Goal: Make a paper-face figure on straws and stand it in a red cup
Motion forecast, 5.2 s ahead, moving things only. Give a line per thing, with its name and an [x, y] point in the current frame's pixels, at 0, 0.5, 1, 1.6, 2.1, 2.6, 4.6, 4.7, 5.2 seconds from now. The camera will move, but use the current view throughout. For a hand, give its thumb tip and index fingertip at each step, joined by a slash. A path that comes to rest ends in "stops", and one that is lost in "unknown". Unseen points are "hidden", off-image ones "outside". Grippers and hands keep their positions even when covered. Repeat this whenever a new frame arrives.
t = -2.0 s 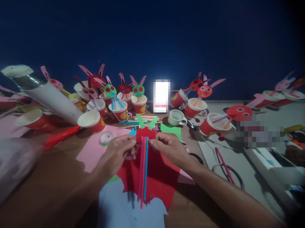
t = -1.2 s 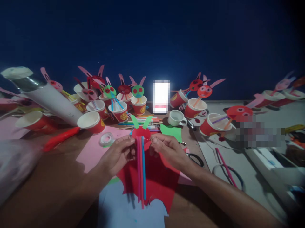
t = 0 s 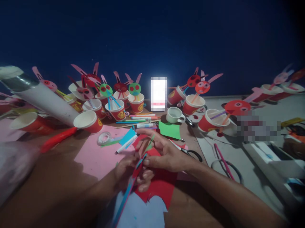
red paper face with green ears on straws: [139, 167] [141, 151] [136, 149] [136, 149] [136, 150] [133, 148] [117, 146] [116, 145] [115, 148]
black-handled scissors: [187, 152] [187, 152] [187, 152] [187, 152] [187, 152] [187, 152] [187, 152] [187, 152] [181, 154]
left hand: [141, 160]/[143, 169] [141, 152]/[143, 151] [140, 149]/[140, 147] [140, 152]/[139, 148] [139, 152]/[140, 148] [139, 152]/[137, 145] [122, 142]/[118, 142] [120, 141]/[115, 141] [117, 142]/[113, 140]
right hand: [144, 163]/[136, 132] [147, 142]/[147, 130] [146, 135]/[147, 136] [141, 146]/[147, 149] [141, 146]/[148, 149] [142, 144]/[143, 145] [171, 138]/[169, 142] [178, 140]/[176, 144] [190, 159]/[185, 151]

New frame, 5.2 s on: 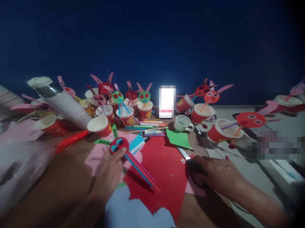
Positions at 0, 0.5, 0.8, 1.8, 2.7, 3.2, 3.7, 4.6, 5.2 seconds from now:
red paper face with green ears on straws: [126, 153] [131, 158] [135, 161] [139, 165] stops
black-handled scissors: [192, 165] [199, 170] [166, 173] [148, 177] [149, 176] [149, 176] [149, 175] stops
left hand: [128, 147]/[124, 145] [132, 152]/[130, 149] [137, 154]/[131, 151] [142, 159]/[139, 155] [144, 159]/[140, 162] [143, 160]/[134, 170] [144, 159]/[138, 163] [144, 159]/[141, 159] [144, 159]/[143, 156]
right hand: [200, 170]/[194, 161] [205, 183]/[193, 168] [180, 199]/[163, 170] [158, 198]/[146, 173] [157, 199]/[146, 173] [156, 196]/[148, 177] [155, 197]/[152, 183] stops

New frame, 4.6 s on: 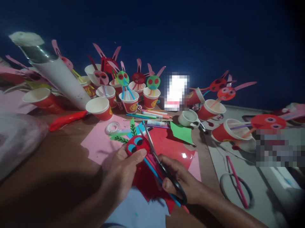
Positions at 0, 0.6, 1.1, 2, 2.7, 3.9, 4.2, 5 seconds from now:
red paper face with green ears on straws: [144, 155] [144, 156] [144, 157] [144, 157] [144, 157] [145, 157] [144, 156] [140, 151]
black-handled scissors: [161, 167] [162, 167] [162, 167] [163, 168] [163, 167] [163, 166] [165, 164] [167, 150]
left hand: [150, 149]/[146, 149] [150, 150]/[148, 146] [149, 150]/[148, 146] [149, 150]/[149, 145] [150, 151]/[150, 147] [150, 151]/[153, 146] [149, 150]/[150, 148] [141, 143]/[141, 141]
right hand: [159, 190]/[155, 176] [159, 192]/[154, 176] [159, 189]/[156, 176] [163, 188]/[158, 177] [164, 188]/[159, 177] [165, 185]/[159, 177] [165, 181]/[160, 173] [165, 166]/[161, 155]

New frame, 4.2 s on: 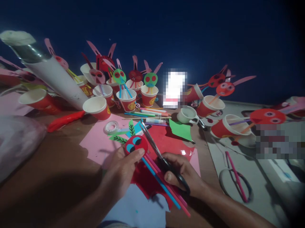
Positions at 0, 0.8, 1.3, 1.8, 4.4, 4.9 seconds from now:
red paper face with green ears on straws: [142, 155] [138, 149] [142, 153] [146, 154] hidden [141, 135]
black-handled scissors: [163, 162] [165, 148] [162, 151] [166, 150] [168, 153] [169, 155]
left hand: [147, 149]/[148, 147] [139, 142]/[139, 140] [148, 146]/[144, 144] [139, 141]/[140, 142] unknown
right hand: [163, 178]/[159, 171] [163, 163]/[160, 153] [152, 176]/[155, 158] [160, 170]/[161, 154] [173, 172]/[164, 161] [172, 180]/[164, 166]

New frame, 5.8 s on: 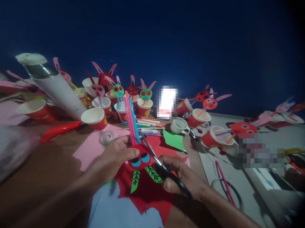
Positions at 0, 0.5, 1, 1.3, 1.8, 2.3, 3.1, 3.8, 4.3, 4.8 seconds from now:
red paper face with green ears on straws: [136, 146] [136, 145] [134, 143] [133, 142] [133, 142] [133, 141] [130, 138] stops
left hand: [143, 150]/[148, 138] [143, 150]/[146, 140] [140, 147]/[142, 139] [138, 147]/[141, 137] [138, 146]/[141, 136] [138, 146]/[140, 135] [136, 141]/[138, 132] [137, 143]/[140, 132] [136, 143]/[137, 136] [134, 144]/[136, 134]

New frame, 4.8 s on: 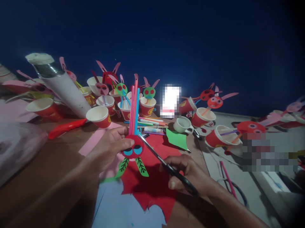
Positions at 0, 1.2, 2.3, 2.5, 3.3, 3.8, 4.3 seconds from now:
red paper face with green ears on straws: [133, 136] [130, 133] [132, 137] [132, 137] [131, 136] [138, 141] [149, 157]
black-handled scissors: [168, 167] [165, 164] [167, 166] [167, 166] [167, 164] [182, 151] [192, 148]
left hand: [138, 142]/[140, 132] [138, 137]/[139, 128] [141, 142]/[142, 129] [140, 141]/[142, 129] [140, 140]/[141, 130] [145, 144]/[146, 137] [152, 159]/[147, 164]
right hand: [166, 188]/[164, 176] [165, 186]/[163, 174] [166, 189]/[163, 176] [166, 189]/[164, 176] [174, 183]/[163, 175] [195, 160]/[171, 161] [210, 162]/[174, 155]

